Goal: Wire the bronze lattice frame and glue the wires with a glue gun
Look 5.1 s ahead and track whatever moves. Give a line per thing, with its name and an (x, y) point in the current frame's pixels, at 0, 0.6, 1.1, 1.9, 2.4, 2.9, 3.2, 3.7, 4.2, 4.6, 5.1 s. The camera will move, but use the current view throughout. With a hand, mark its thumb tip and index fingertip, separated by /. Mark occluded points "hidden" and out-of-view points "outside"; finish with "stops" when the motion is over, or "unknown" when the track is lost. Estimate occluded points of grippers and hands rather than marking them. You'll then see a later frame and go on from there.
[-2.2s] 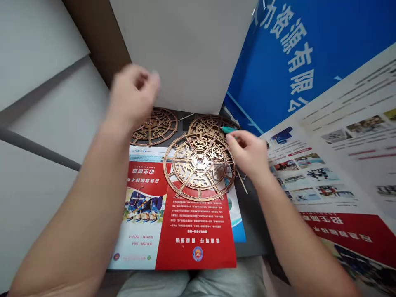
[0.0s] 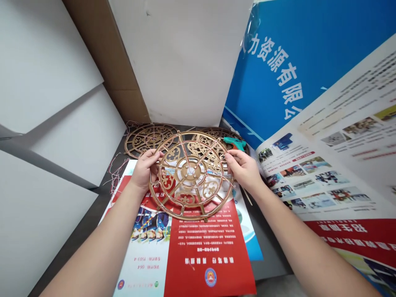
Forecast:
round bronze lattice frame: (191, 173) (192, 172) (191, 179) (193, 186) stops
teal glue gun: (236, 144) (236, 144) (238, 146) (223, 135) (211, 143) (209, 163) (211, 164) (207, 163) stops
left hand: (162, 154)/(161, 155) (163, 156)/(162, 157) (166, 158)/(166, 161) (207, 177)/(203, 163) (230, 149)/(223, 150) (230, 169)/(224, 175) (229, 170)/(223, 183) (230, 166)/(222, 178) (228, 166)/(221, 178) stops
right hand: (226, 155)/(225, 156) (237, 151)/(236, 153) (237, 154)/(243, 157) (227, 154)/(230, 148) (217, 165)/(221, 155) (230, 161)/(227, 160) (231, 166)/(230, 163) (247, 174)/(246, 166) unknown

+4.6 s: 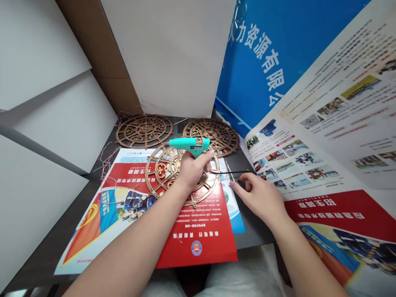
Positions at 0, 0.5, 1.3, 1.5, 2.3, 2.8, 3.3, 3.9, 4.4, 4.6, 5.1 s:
thin wooden stick: (231, 174) (235, 182) (239, 128) (230, 139) (228, 144) (218, 149) stops
right hand: (234, 182)/(241, 184) (241, 184)/(244, 183) (237, 127)/(239, 130) (226, 139)/(232, 137) (221, 145)/(228, 145) (224, 152)/(219, 151) (226, 153)/(222, 154) (222, 151)/(216, 152) stops

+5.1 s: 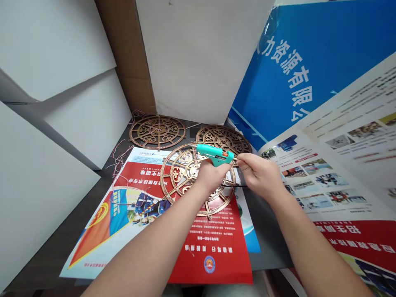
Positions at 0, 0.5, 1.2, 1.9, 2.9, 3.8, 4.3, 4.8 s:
thin wooden stick: (236, 160) (237, 162) (238, 163) (240, 163) (236, 159) (240, 158) (244, 150) (251, 156)
left hand: (233, 162)/(230, 165) (232, 166)/(229, 169) (231, 168)/(229, 171) (233, 168)/(231, 170) (229, 166)/(226, 169) (233, 163)/(225, 169) (230, 157)/(226, 168) (237, 163)/(230, 174)
right hand: (240, 162)/(236, 162) (244, 164)/(239, 166) (240, 165)/(240, 171) (236, 166)/(244, 172) (240, 163)/(243, 169) (240, 162)/(238, 162) (229, 172)/(228, 164) (220, 175)/(227, 164)

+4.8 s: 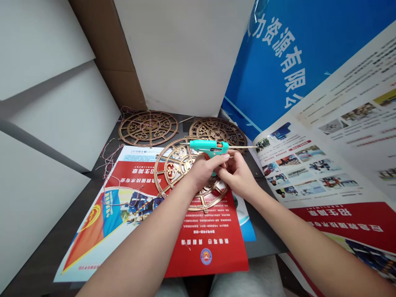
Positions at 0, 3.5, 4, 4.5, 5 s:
teal glue gun: (212, 148) (234, 143) (227, 153) stops
thin wooden stick: (243, 147) (272, 159) (270, 152) (267, 152) (267, 154)
left hand: (229, 155)/(223, 167) (184, 238)/(216, 231) (163, 151)/(169, 151) stops
right hand: (213, 169)/(220, 157) (222, 149)/(218, 143) (214, 162)/(210, 151) (213, 169)/(210, 159) (214, 166)/(209, 152)

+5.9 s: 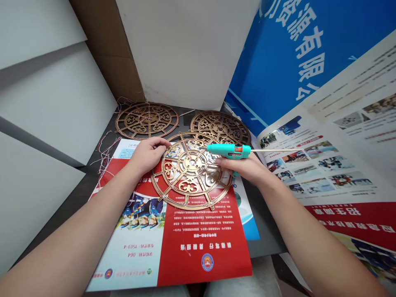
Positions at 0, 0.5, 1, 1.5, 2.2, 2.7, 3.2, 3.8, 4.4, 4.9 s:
teal glue gun: (230, 151) (234, 150) (238, 139) (239, 137) (236, 139) (236, 142) (241, 138) (240, 138) (238, 145) (240, 148)
thin wooden stick: (275, 150) (284, 152) (276, 163) (274, 155) (274, 155) (277, 154) (279, 155) (289, 147) (282, 144) (267, 156)
left hand: (165, 147)/(170, 146) (165, 147)/(171, 147) (165, 144)/(171, 142) (227, 214)/(236, 208) outside unknown
right hand: (215, 161)/(211, 148) (218, 159)/(212, 145) (225, 144)/(229, 147) (229, 142)/(233, 148) (225, 145)/(225, 145) (224, 146)/(223, 136) (230, 141)/(233, 145) (246, 138)/(236, 138) (306, 144)/(306, 121) (269, 158)/(264, 156)

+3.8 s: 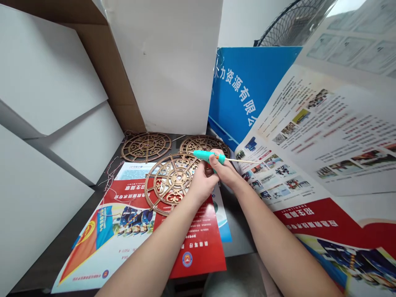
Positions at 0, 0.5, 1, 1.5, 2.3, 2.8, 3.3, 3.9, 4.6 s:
teal glue gun: (209, 157) (209, 162) (211, 164) (212, 164) (213, 164) (198, 159) (202, 162) (200, 163) (201, 165)
thin wooden stick: (243, 161) (237, 159) (229, 169) (228, 169) (227, 171) (237, 174) (239, 177) (231, 174) (232, 174)
left hand: (222, 172)/(217, 160) (223, 172)/(217, 169) (222, 172)/(219, 170) (220, 172)/(217, 173) (222, 172)/(218, 172) (212, 166)/(210, 168) (216, 167)/(211, 173) (215, 168)/(205, 178) (212, 169)/(203, 181)
right hand: (208, 156)/(209, 156) (241, 158)/(245, 142) (228, 170)/(229, 169) (229, 173)/(232, 174) (222, 172)/(231, 181) (233, 176)/(241, 185) (235, 178)/(236, 185) (228, 180)/(228, 179) (231, 179)/(230, 179)

